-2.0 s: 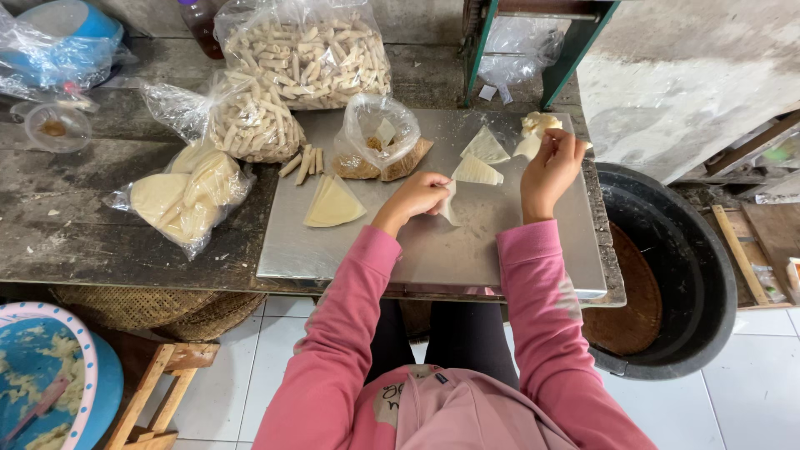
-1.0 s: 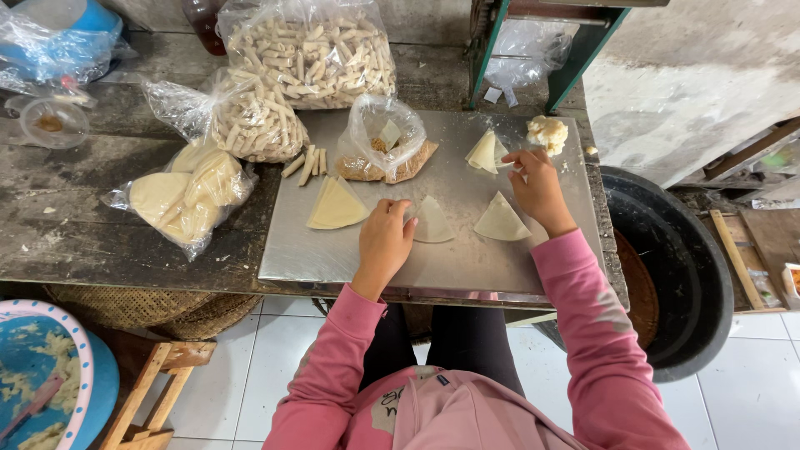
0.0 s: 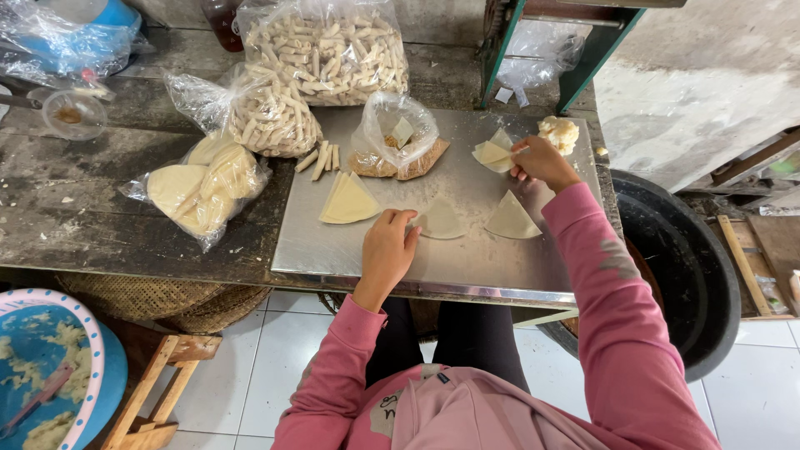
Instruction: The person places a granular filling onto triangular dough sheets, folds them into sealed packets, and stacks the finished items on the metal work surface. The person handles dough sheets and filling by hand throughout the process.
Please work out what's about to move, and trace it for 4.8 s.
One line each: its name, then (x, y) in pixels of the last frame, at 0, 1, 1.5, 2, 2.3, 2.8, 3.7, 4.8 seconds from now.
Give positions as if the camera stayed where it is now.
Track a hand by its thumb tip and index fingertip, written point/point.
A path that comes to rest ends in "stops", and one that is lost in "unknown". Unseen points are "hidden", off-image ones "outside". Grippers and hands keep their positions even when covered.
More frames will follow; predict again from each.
clear plastic bag of brown filling: (396, 140) (398, 141) (399, 139) (384, 149) (379, 152) (382, 152) (392, 149) (392, 149)
small flat plastic scoop: (400, 131) (400, 131) (400, 131) (389, 131) (382, 131) (387, 152) (445, 197) (436, 176)
left hand: (418, 230)/(414, 216) (383, 173)/(376, 155) (379, 149)/(364, 130) (368, 181)/(365, 158) (374, 185)/(365, 161) (387, 186)/(371, 162) (421, 225)/(411, 225) (422, 228)/(416, 228)
right hand: (516, 156)/(514, 151) (514, 160)/(515, 148) (496, 138)/(501, 124) (392, 133)/(400, 121) (392, 119)/(392, 119) (392, 143)/(392, 138) (451, 187)/(452, 183) (445, 162)/(450, 162)

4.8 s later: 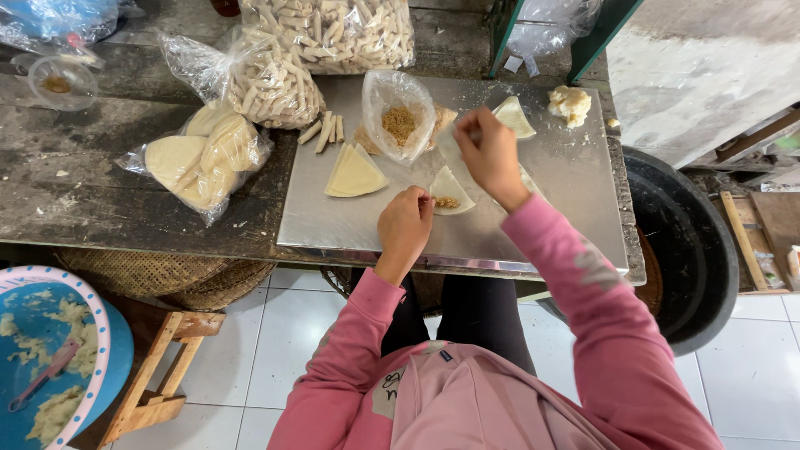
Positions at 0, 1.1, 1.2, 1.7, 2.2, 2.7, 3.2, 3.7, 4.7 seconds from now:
small flat plastic scoop: (449, 145) (397, 103) stops
triangular dough sheet: (448, 195) (448, 190) (449, 190) (449, 187) (449, 188) (447, 194) (448, 204) (450, 211) (363, 130)
left hand: (432, 200)/(426, 200) (443, 201)/(441, 200) (443, 207)/(441, 200) (448, 198)/(441, 194) (443, 195)/(438, 191) (448, 195)/(440, 190) (446, 205)/(440, 200) (444, 211)/(440, 209) (361, 134)/(366, 137)
right hand: (458, 131)/(463, 130) (455, 209)/(453, 197) (455, 211)/(450, 201) (452, 204)/(452, 199) (453, 194)/(458, 188) (456, 191)/(458, 188) (455, 203)/(459, 198) (456, 210)/(460, 206) (504, 193)/(505, 191)

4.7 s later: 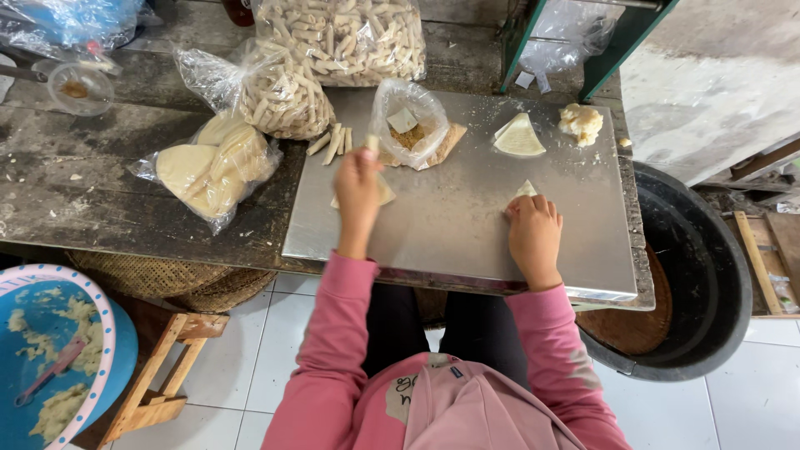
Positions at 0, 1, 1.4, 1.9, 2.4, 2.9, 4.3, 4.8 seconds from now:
small flat plastic scoop: (402, 120) (398, 122) (401, 119) (404, 135) (411, 128) (452, 151) (445, 143) (421, 138)
triangular dough sheet: (370, 146) (347, 142) stops
triangular dough sheet: (525, 195) (455, 209) (455, 209) (455, 209) (455, 209) (455, 209) (459, 212) (462, 210)
left hand: (368, 152)/(373, 154) (387, 157)/(365, 128) (389, 156)/(370, 127) (392, 158)/(374, 129) (396, 158)/(377, 128) (433, 210)/(420, 198) (434, 226)/(432, 218) (437, 225)/(428, 219)
right hand: (511, 211)/(513, 209) (404, 123)/(397, 110) (403, 105)/(404, 101) (414, 126)/(415, 124) (423, 121)/(426, 120) (467, 145)/(469, 143) (460, 137)/(463, 134) (487, 208)/(496, 209)

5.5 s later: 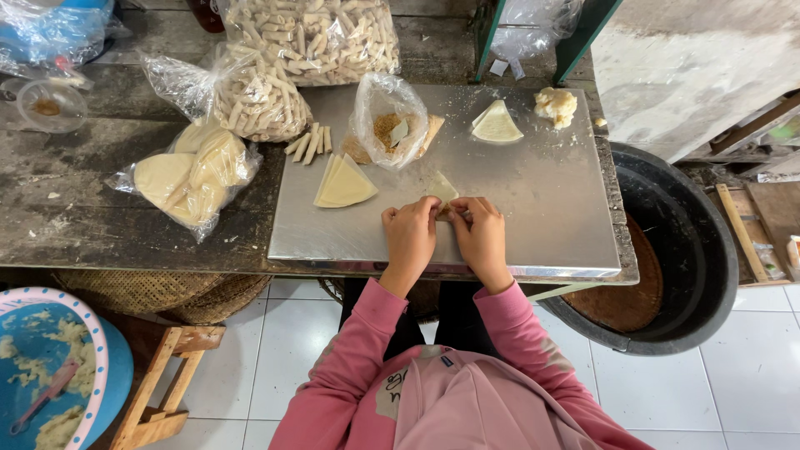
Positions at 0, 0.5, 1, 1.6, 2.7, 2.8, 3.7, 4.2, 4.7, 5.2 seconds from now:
triangular dough sheet: (442, 198) (443, 193) (442, 192) (443, 197) (441, 194) (442, 194) (445, 174) (320, 125) (318, 137) (318, 137)
triangular dough sheet: (496, 124) (496, 124) (496, 124) (496, 124) (496, 124) (496, 124) (494, 115) (488, 111) (448, 164) (442, 184)
left hand: (434, 209)/(437, 206) (442, 212)/(443, 206) (439, 197)/(433, 192) (439, 207)/(431, 201) (438, 194)/(434, 190) (438, 196)/(434, 190) (445, 163)/(433, 160) (320, 130)/(314, 140) (385, 154)/(376, 149) (372, 136)/(356, 125)
right hand: (453, 213)/(454, 202) (451, 216)/(450, 201) (444, 197)/(447, 191) (449, 206)/(453, 199) (448, 192)/(452, 186) (448, 197)/(452, 188) (466, 130)/(475, 126) (481, 122)/(477, 122) (445, 188)/(440, 186) (405, 115)/(407, 114)

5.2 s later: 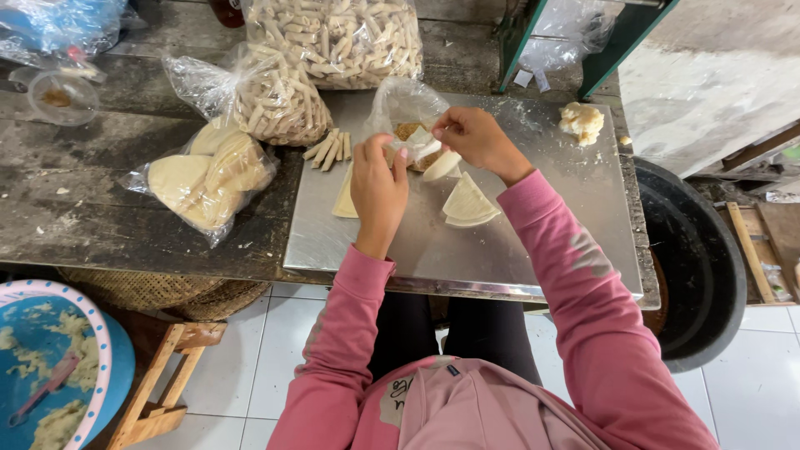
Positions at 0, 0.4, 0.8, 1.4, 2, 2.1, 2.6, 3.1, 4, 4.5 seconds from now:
triangular dough sheet: (469, 202) (469, 202) (469, 196) (507, 195) (507, 195) (507, 195) (493, 192) (478, 197) stops
triangular dough sheet: hidden hidden hidden (470, 198) (461, 207) (460, 208) (452, 216) (441, 214) stops
triangular dough sheet: hidden hidden hidden (551, 184) (547, 226) stops
left hand: (404, 155)/(388, 143) (442, 182)/(440, 171) (444, 169)/(428, 171) (470, 188)/(472, 182) (458, 203)/(448, 183) (462, 211)/(453, 195) (448, 233)/(451, 228) (394, 155)/(371, 120) (399, 176)/(367, 146) (401, 175)/(366, 146)
right hand: (438, 134)/(438, 133) (461, 183)/(461, 160) (464, 221)/(466, 211) (565, 175)/(562, 173) (523, 191)/(533, 183) (525, 184)/(532, 179) (483, 199)/(485, 190) (421, 125)/(418, 120) (419, 122)/(408, 117) (411, 116)/(413, 112)

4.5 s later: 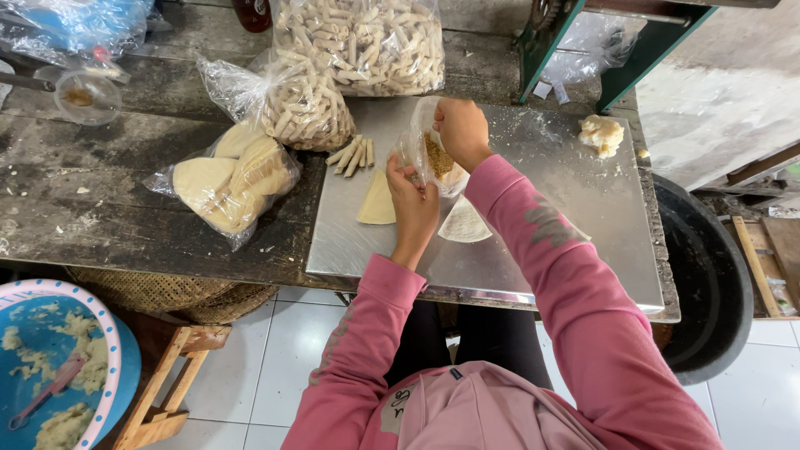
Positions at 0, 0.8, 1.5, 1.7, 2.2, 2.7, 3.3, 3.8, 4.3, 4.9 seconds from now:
small flat plastic scoop: (436, 139) (434, 151) (480, 177) (475, 212) (471, 226) (492, 201) (451, 150) stops
left hand: (428, 184)/(394, 154) (432, 184)/(396, 155) (446, 222)/(429, 205) (451, 233)/(441, 230) (450, 235)/(445, 226) (455, 235)/(449, 223) (465, 235)/(463, 223) (470, 241)/(469, 238) (462, 240)/(463, 239) (463, 225)/(457, 223)
right hand: (437, 124)/(439, 121) (434, 137)/(436, 133) (483, 164)/(484, 160) (476, 195)/(477, 192) (475, 221)/(469, 214) (496, 183)/(498, 181) (502, 224)/(512, 217) (488, 237)/(491, 229) (477, 249)/(475, 236) (474, 225)/(478, 221)

